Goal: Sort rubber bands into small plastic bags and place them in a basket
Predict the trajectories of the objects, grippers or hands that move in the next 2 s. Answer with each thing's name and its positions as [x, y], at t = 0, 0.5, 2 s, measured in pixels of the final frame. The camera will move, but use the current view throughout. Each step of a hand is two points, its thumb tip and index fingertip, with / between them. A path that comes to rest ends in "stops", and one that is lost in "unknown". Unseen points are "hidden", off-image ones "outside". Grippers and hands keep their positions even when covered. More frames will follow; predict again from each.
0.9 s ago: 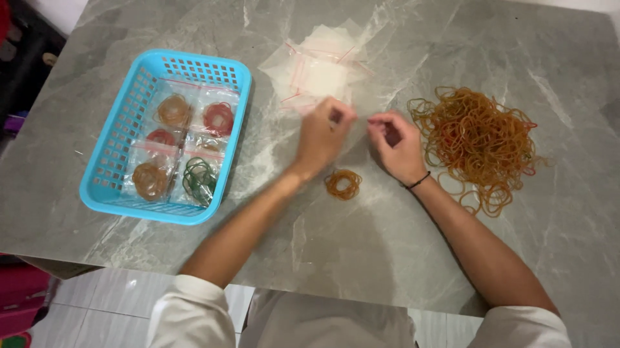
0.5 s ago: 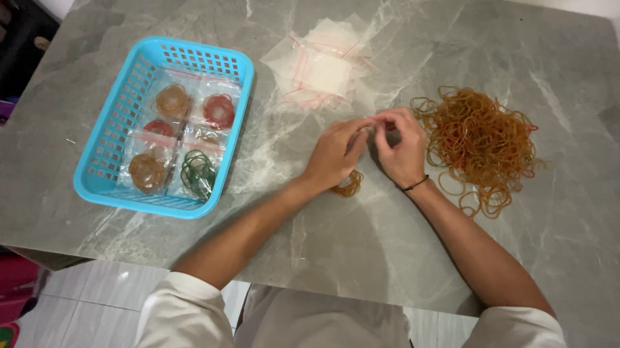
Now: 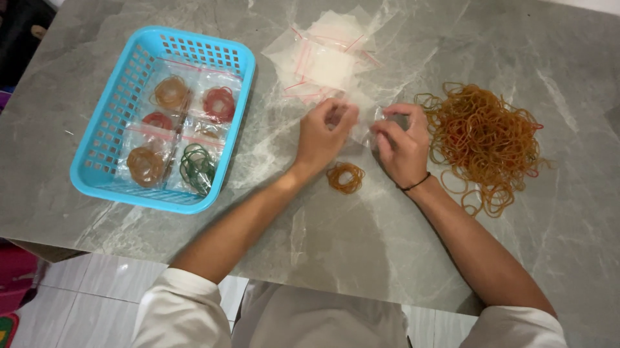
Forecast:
left hand: [354, 108]/[352, 113] [345, 102]/[341, 99] [358, 160]/[374, 117]
right hand: [379, 127]/[377, 129] [383, 117]/[384, 111] [367, 123]/[366, 118]

